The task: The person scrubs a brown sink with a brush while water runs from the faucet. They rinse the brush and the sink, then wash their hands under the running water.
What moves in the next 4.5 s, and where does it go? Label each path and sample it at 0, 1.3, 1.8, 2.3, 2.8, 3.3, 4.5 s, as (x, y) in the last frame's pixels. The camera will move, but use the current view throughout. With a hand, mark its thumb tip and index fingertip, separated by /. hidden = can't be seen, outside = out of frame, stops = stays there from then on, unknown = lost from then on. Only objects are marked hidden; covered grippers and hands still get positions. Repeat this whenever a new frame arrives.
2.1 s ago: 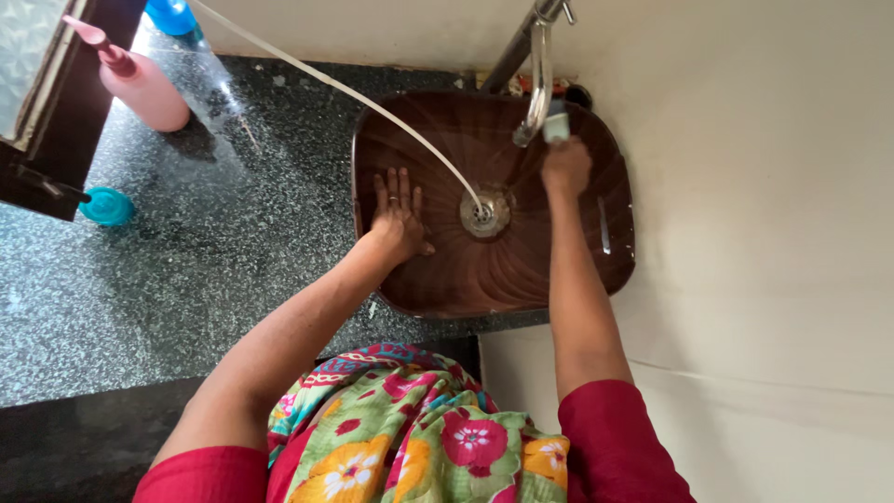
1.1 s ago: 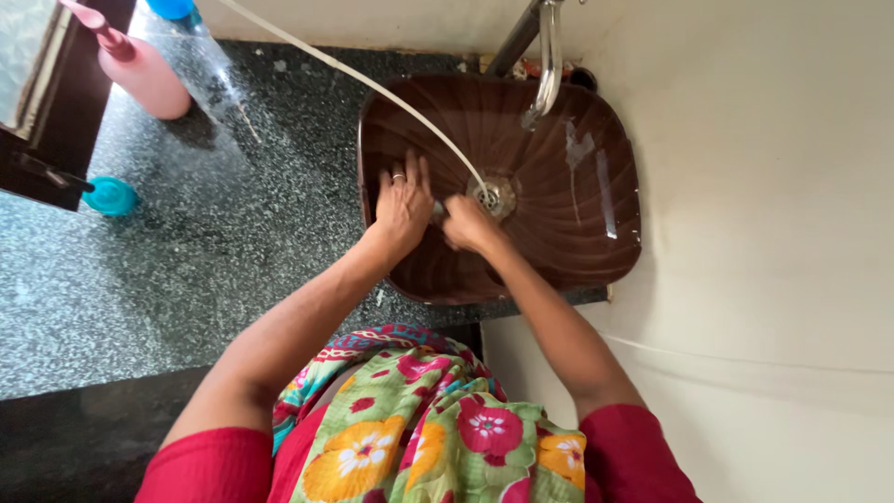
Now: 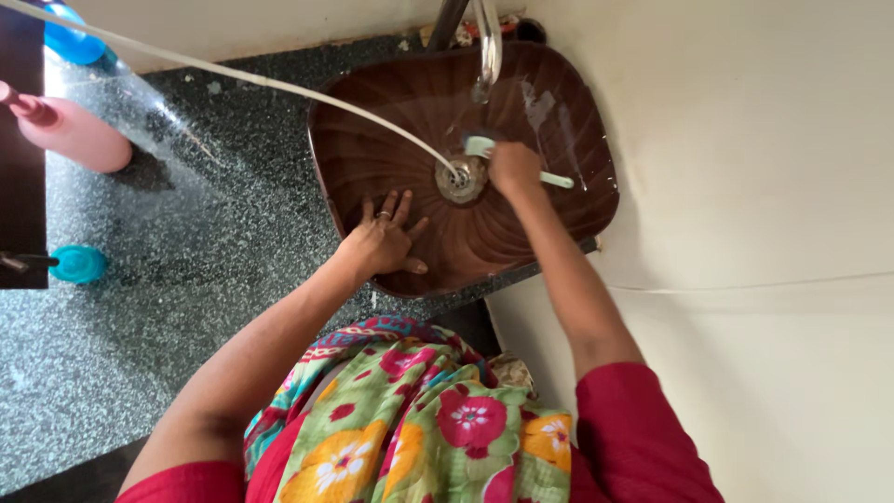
pale green scrub brush: (511, 159) (512, 127) (542, 138) (559, 156) (534, 142) (499, 125) (491, 156)
pink soap bottle pump head: (7, 94) (7, 94) (7, 94) (7, 94) (7, 94) (7, 94) (16, 120)
left hand: (425, 271)/(426, 217) (420, 231)/(413, 230) (413, 232)/(413, 228) (405, 233)/(412, 226) (416, 232)/(419, 225) (205, 163)/(204, 167) outside/(24, 139)
right hand: (494, 157)/(494, 157) (493, 132)/(491, 124) (522, 131)/(525, 131) (539, 147)/(545, 140) (522, 134)/(522, 132) (503, 99)/(493, 101) (480, 136)/(480, 145)

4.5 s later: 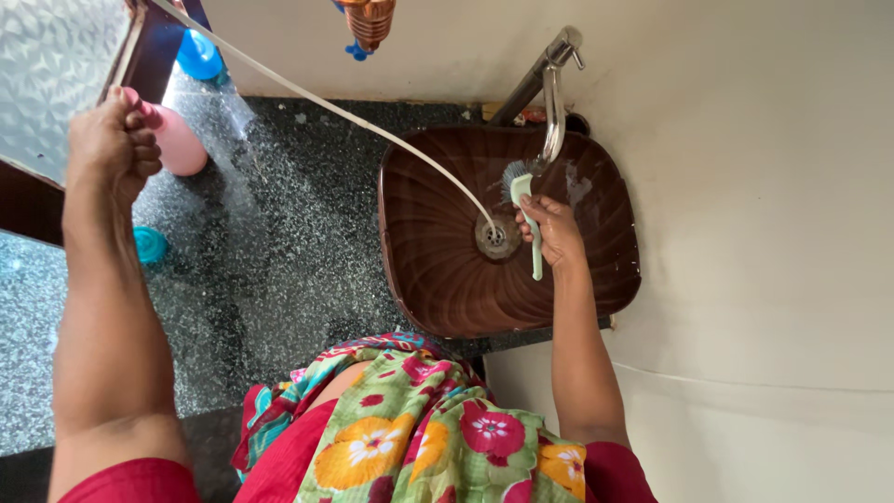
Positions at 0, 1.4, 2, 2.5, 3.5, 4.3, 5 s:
pale green scrub brush: (529, 217) (528, 212) (529, 213) (525, 217) (559, 237) (592, 205) (585, 146)
left hand: (117, 85)/(129, 116) (86, 121)/(130, 155) (103, 87)/(142, 107) (94, 97)/(134, 118) (490, 213)/(490, 223) (499, 237)/(513, 230) (494, 231)/(502, 237)
right hand: (523, 197)/(521, 204) (523, 193)/(520, 202) (524, 195)/(521, 204) (519, 199)/(515, 205) (557, 222)/(550, 227) (589, 208)/(589, 196) (567, 137)/(568, 131)

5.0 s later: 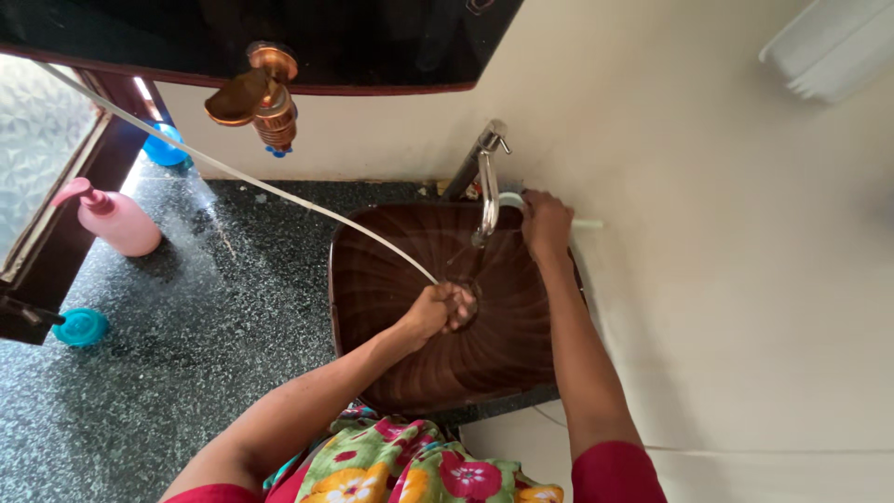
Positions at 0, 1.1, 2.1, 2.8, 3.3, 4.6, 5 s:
left hand: (461, 295)/(469, 301) (463, 233)/(488, 237) (494, 254)/(488, 263) (518, 276)/(530, 289) (487, 259)/(505, 261) (500, 250)/(513, 251) (489, 293)/(490, 275)
right hand: (525, 204)/(525, 198) (458, 264)/(459, 249) (463, 261)/(457, 241) (547, 257)/(524, 233) (455, 280)/(480, 257) (459, 305)/(449, 301) (478, 275)/(471, 275)

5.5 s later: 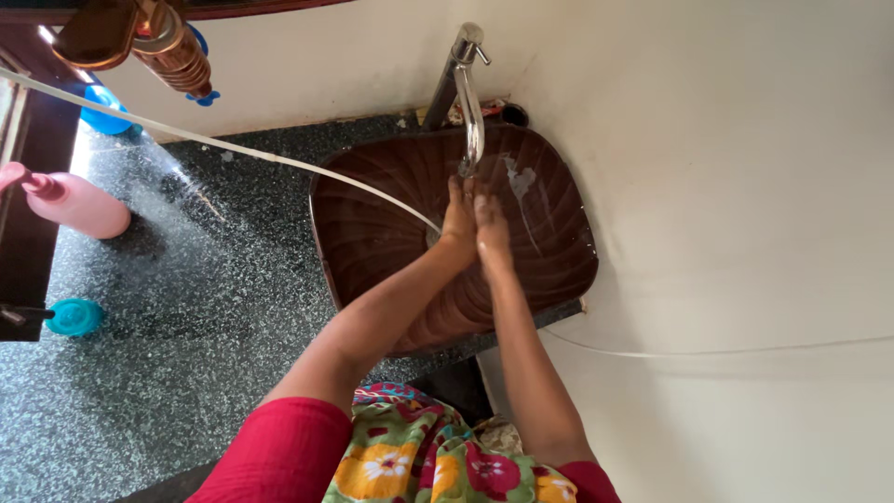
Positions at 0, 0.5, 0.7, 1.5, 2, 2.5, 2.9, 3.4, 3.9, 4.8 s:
left hand: (474, 240)/(489, 198) (475, 237)/(463, 203) (482, 240)/(482, 214) (499, 245)/(493, 228) (473, 226)/(473, 204) (459, 176)/(466, 171) (454, 175)/(468, 169) (432, 162)/(457, 161) (493, 225)/(455, 213) (442, 206)/(439, 194)
right hand: (482, 195)/(487, 189) (417, 245)/(432, 210) (457, 205)/(472, 188) (438, 193)/(441, 175) (451, 185)/(445, 178) (467, 55)/(472, 46) (485, 58)/(479, 49) (462, 161)/(442, 154) (444, 139)/(438, 156) (440, 167)/(439, 175)

